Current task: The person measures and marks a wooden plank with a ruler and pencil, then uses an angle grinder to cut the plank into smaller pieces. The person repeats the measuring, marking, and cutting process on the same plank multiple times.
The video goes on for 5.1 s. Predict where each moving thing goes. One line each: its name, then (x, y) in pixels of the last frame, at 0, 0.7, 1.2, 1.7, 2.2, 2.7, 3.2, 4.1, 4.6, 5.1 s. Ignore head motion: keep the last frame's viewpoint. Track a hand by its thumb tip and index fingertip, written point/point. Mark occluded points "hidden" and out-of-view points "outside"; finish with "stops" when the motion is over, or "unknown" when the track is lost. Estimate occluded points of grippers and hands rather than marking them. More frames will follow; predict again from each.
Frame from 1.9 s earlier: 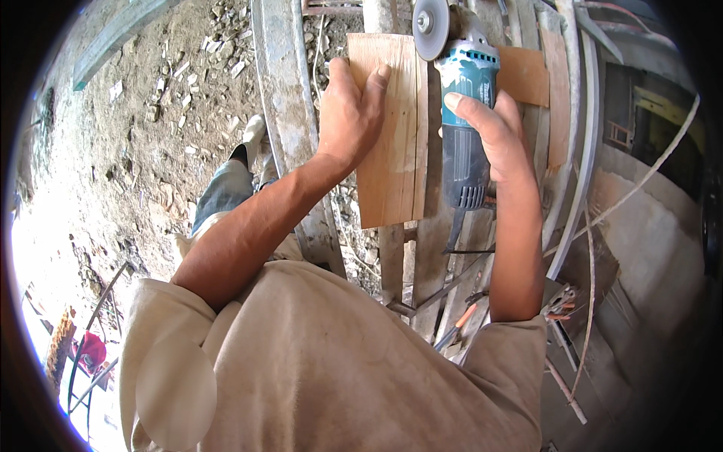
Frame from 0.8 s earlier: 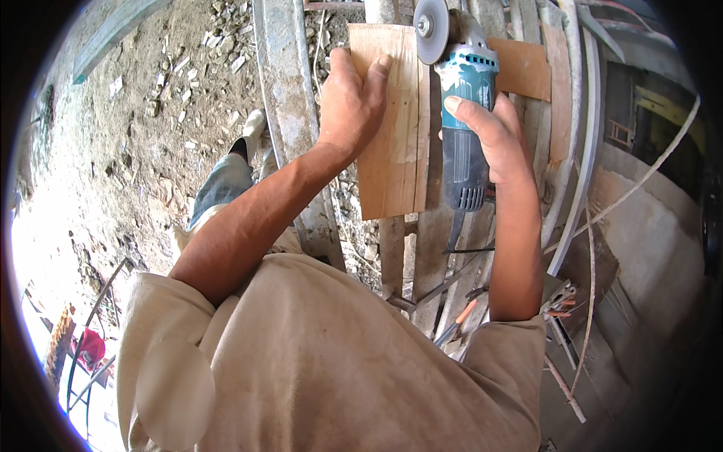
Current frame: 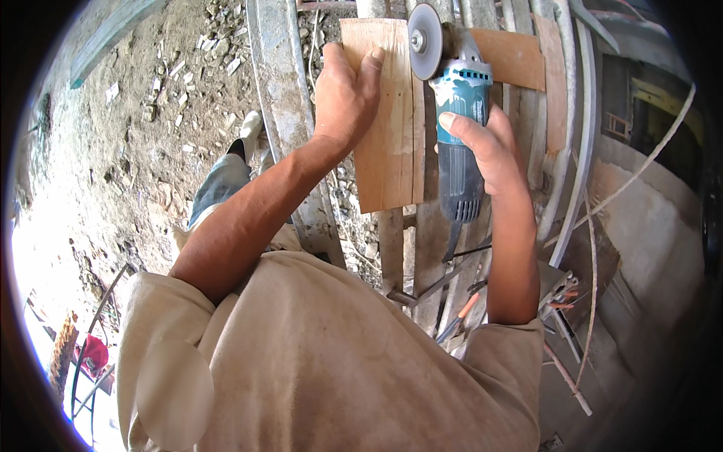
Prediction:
teal angle grinder: (462, 121) (458, 141) (461, 170) (460, 182) (460, 191) (458, 205) (458, 222) (453, 241) (458, 306) (531, 268)
plywood plank with pale streak: (385, 116) (386, 117) (384, 119) (385, 119) (384, 119) (385, 119) (385, 117) (385, 115) (387, 113) (495, 24)
left hand: (380, 56)/(352, 65) (380, 56)/(353, 64) (379, 53)/(351, 62) (381, 53)/(352, 60) (381, 52)/(351, 59) (380, 52)/(350, 58) (380, 50)/(350, 56) (381, 49)/(352, 55) (368, 44)/(346, 50) (551, 8)/outside
right hand: (447, 116)/(447, 108) (442, 139)/(443, 130) (448, 169)/(447, 158) (446, 183)/(447, 166) (446, 195)/(448, 175) (445, 211)/(445, 181) (446, 227)/(445, 198) (439, 249)/(443, 225) (448, 315)/(454, 286) (540, 280)/(518, 242)

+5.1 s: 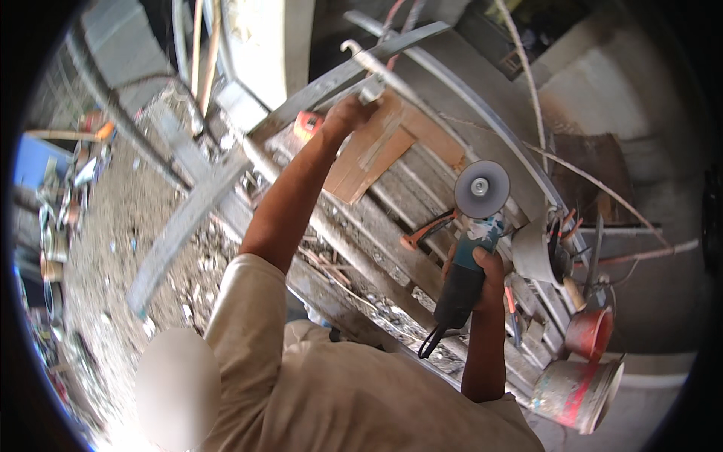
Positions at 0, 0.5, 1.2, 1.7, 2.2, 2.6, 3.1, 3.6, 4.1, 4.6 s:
teal angle grinder: (471, 251) (451, 239) (424, 211) (426, 202) (436, 200) (436, 200) (436, 200) (436, 200) (421, 210) (472, 302)
plywood plank with pale streak: (361, 147) (380, 158) stops
light tan plywood plank: (430, 133) (430, 133) (430, 133) (434, 134) (428, 108) (380, 214) (459, 273) (306, 233) (258, 220) (447, 295)
left hand: (375, 103)/(363, 98) (433, 291)/(426, 294) (380, 188)/(376, 179) (412, 119)/(420, 108) (361, 90)/(363, 95) (346, 214)/(364, 211) (350, 226)/(398, 229) (292, 259)/(298, 186) (295, 258)/(276, 193) (389, 291)/(399, 243)
right hand: (483, 251)/(462, 245) (454, 236)/(467, 237) (399, 210)/(429, 227) (385, 210)/(430, 222) (463, 155)/(505, 161) (429, 190)/(435, 183) (465, 302)/(476, 254) (413, 214)/(425, 212) (430, 191)/(435, 197) (485, 312)/(466, 282)

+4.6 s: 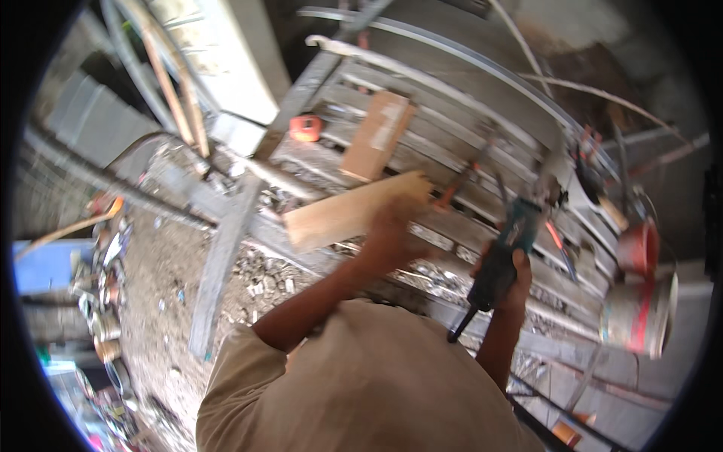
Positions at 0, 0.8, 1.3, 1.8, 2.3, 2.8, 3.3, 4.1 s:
teal angle grinder: (511, 243) (477, 177) (513, 207) (499, 202) (504, 200) (455, 216) (418, 208) (417, 209)
light tan plywood plank: (356, 211) (356, 211) (356, 211) (356, 211) (360, 214) (362, 264) (357, 267) (357, 270)
left hand: (428, 256)/(422, 207) (480, 234)/(479, 202) (458, 247)/(460, 230) (432, 244)/(438, 203) (383, 230)/(381, 185) (390, 261)/(371, 223) stops
right hand: (527, 248)/(500, 223) (489, 187)/(473, 178) (513, 203)/(487, 184) (471, 173)/(474, 172) (506, 187)/(491, 193) (457, 216)/(446, 208) (417, 203)/(415, 199) (416, 203)/(416, 200)

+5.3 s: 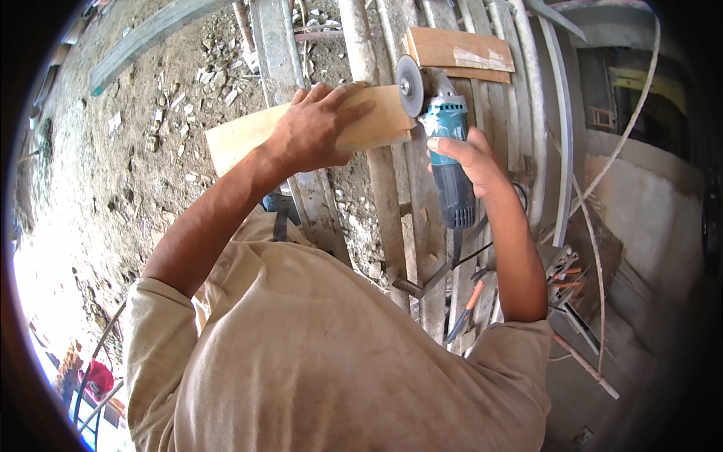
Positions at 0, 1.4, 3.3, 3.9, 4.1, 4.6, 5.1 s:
teal angle grinder: (447, 146) (448, 163) (521, 243) (507, 177) (529, 145) (510, 126) (508, 122)
light tan plywood plank: (310, 128) (309, 128) (430, 99) (431, 98) (431, 98) (429, 106) (395, 57)
left hand: (343, 149)/(371, 105) (343, 149)/(371, 104) (456, 82)/(480, 43) (436, 216)/(433, 195) (462, 186)/(469, 146) (394, 109)/(376, 102) (357, 78)/(345, 94)
right hand: (435, 142)/(433, 142) (434, 162)/(435, 165) (520, 237)/(505, 219) (501, 172)/(500, 193) (487, 129)/(512, 161) (492, 122)/(499, 145) (491, 111)/(497, 138)

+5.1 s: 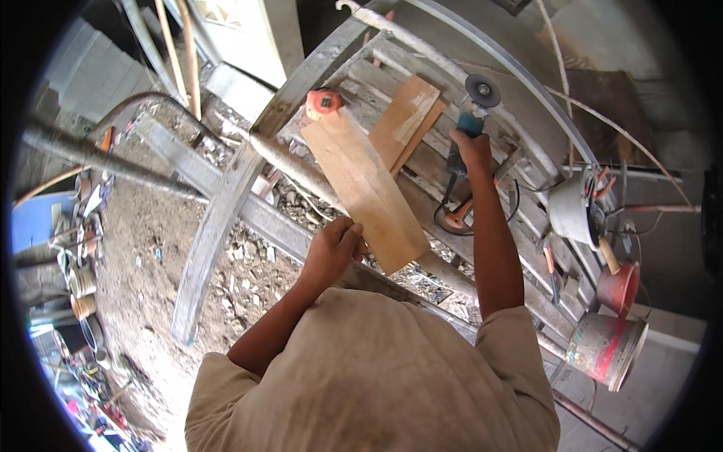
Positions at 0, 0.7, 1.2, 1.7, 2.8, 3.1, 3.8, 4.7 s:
teal angle grinder: (468, 130) (462, 123) (454, 123) (471, 137) stops
light tan plywood plank: (366, 189) (362, 210) (360, 215) (360, 215) (359, 213) (375, 220) (375, 220) (365, 216)
metal try square: (513, 264) (513, 264) (513, 264) (513, 264) (518, 248) (466, 229) (391, 223) (377, 214)
left hand: (360, 225)/(361, 238) (366, 235)/(363, 241) (351, 247)/(345, 242) (333, 261)/(322, 248) (335, 222)/(330, 218) (393, 261)/(381, 246) (348, 234)/(345, 234) (358, 239)/(362, 212)
right hand: (451, 132)/(472, 139) (440, 118)/(449, 124) (435, 114)/(444, 118) (528, 174)/(522, 164) (512, 280)/(517, 276) (494, 283)/(493, 277) (435, 270)/(428, 272) (447, 262)/(430, 256)

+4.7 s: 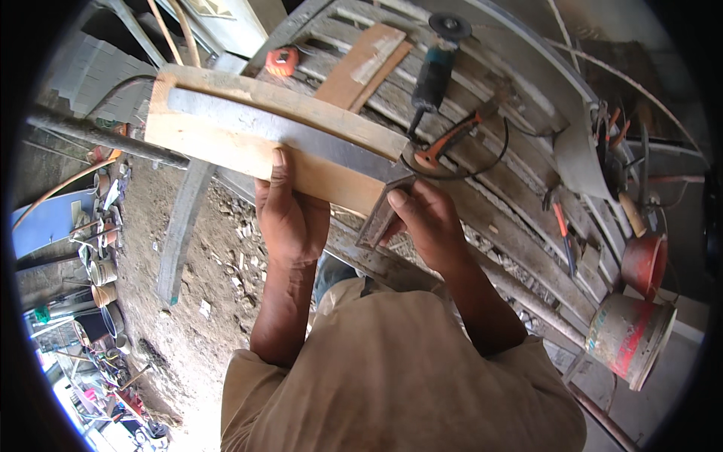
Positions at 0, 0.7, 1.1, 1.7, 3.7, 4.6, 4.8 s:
light tan plywood plank: (277, 133) (249, 109) (246, 121) (249, 114) (277, 158) (292, 147) (265, 140)
metal try square: (305, 138) (270, 127) (270, 135) (273, 133) (287, 178) (303, 172) (278, 161)
pale green pencil: hidden hidden hidden hidden hidden (312, 84) (341, 183)
left hand: (273, 159)/(282, 134) (261, 136)/(270, 107) (249, 142)/(259, 111) (253, 138)/(261, 108) (284, 193)/(288, 180) (305, 193)/(300, 176) (276, 171)/(279, 160)
right hand: (395, 193)/(381, 191) (403, 182)/(388, 176) (393, 189)/(377, 184) (394, 189)/(378, 178) unknown

